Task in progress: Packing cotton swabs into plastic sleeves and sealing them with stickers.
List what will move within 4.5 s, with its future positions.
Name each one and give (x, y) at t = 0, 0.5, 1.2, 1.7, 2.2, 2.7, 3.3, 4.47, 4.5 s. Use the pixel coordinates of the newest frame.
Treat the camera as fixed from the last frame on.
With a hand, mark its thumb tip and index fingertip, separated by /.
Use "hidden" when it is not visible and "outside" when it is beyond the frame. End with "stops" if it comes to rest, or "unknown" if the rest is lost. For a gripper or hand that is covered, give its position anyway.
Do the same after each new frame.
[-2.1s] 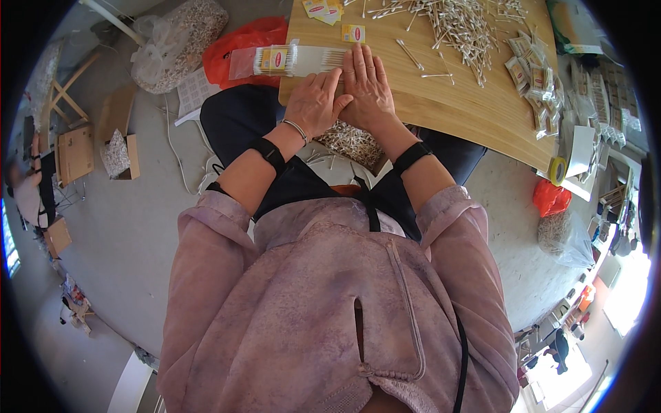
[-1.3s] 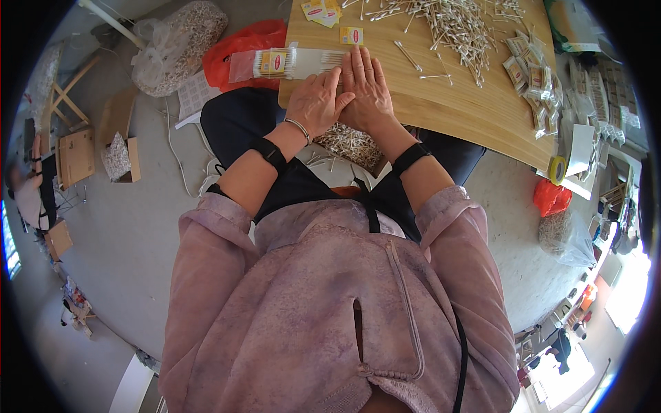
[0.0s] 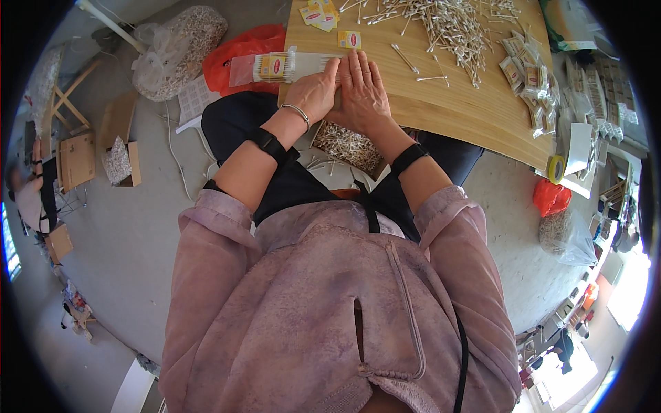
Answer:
bunch of cotton swabs: (335, 65) (334, 65) (331, 70) (327, 72) (323, 72) (314, 71) (315, 73) (306, 68) (305, 68)
left hand: (333, 82)/(332, 62) (336, 81)/(334, 63) (320, 65)/(312, 43) (310, 55)/(316, 39) (309, 49)/(318, 36) (296, 53)/(308, 41) (286, 51)/(287, 37) (266, 58)/(271, 53) (266, 57)/(271, 53)
right hand: (323, 112)/(345, 57) (320, 111)/(345, 60) (312, 111)/(345, 61) (311, 107)/(337, 65) (312, 91)/(338, 59) (303, 93)/(328, 62) (306, 94)/(328, 62) (302, 73)/(325, 40) (306, 69)/(329, 37)

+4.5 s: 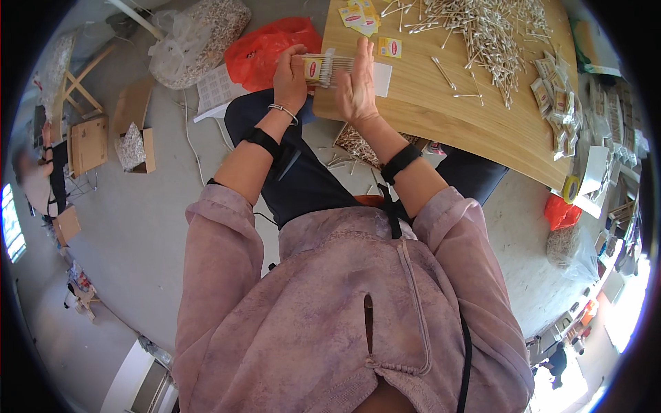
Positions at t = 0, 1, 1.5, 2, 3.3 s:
clear plastic swab sleeve with yellow label: (311, 69) (311, 67) (302, 70) stops
left hand: (297, 55)/(301, 49) (306, 61)/(307, 54) (285, 56)/(276, 68) (296, 64)/(299, 63) (304, 63)/(309, 63)
right hand: (340, 71)/(365, 39) (310, 73)/(327, 42) (305, 90)/(322, 52) stops

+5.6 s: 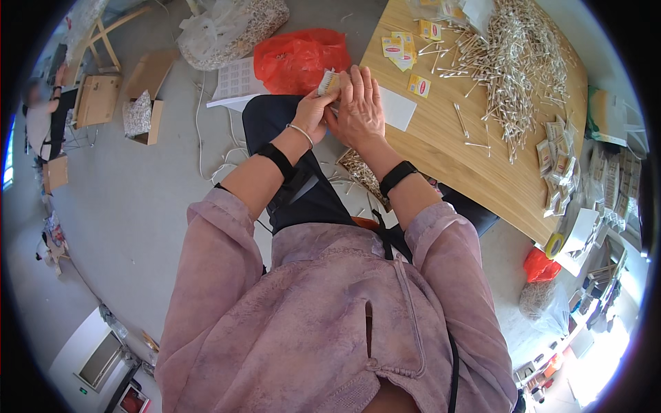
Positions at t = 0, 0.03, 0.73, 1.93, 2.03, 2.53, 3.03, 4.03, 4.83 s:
left hand: (335, 86)/(337, 84) (335, 86)/(337, 85) (339, 85)/(341, 86) (341, 78)/(337, 81) (331, 74)/(333, 80) (336, 80)/(336, 81) (328, 81)/(326, 79) (321, 65)/(324, 76) (336, 69)/(333, 78)

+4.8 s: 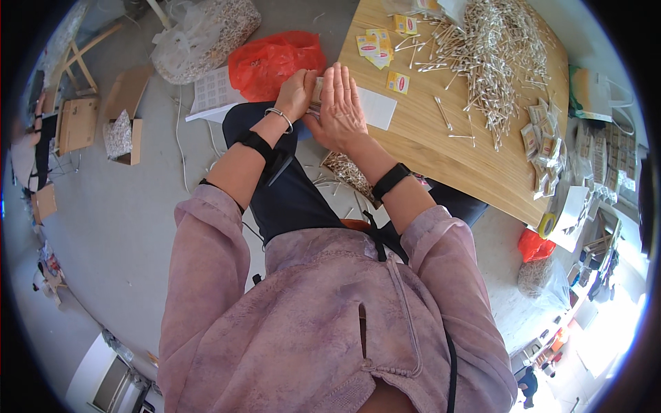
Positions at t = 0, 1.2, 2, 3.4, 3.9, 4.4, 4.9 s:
clear plastic swab sleeve with yellow label: (318, 91) (306, 85) (296, 86) (303, 88) (307, 85) (308, 86) (297, 82)
left hand: (314, 70)/(311, 80) (307, 73)/(304, 80) (296, 65)/(292, 76) (292, 64)/(288, 75) (301, 66)/(295, 73) (301, 62)/(294, 70) (290, 60)/(285, 68)

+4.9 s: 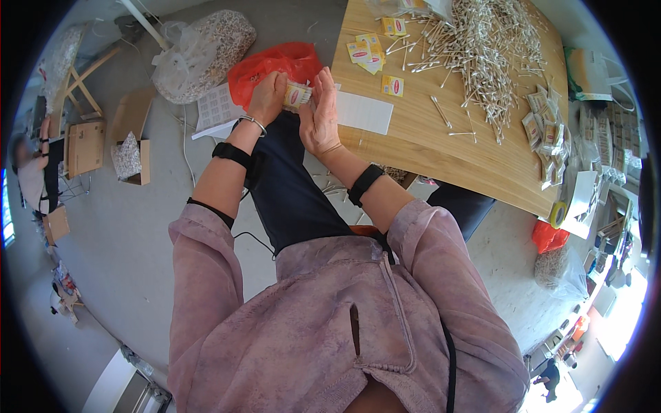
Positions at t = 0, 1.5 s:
clear plastic swab sleeve with yellow label: (295, 95) (407, 102)
left hand: (286, 74)/(282, 83) (391, 66)/(401, 83)
right hand: (307, 107)/(321, 73) (437, 117)/(417, 108)

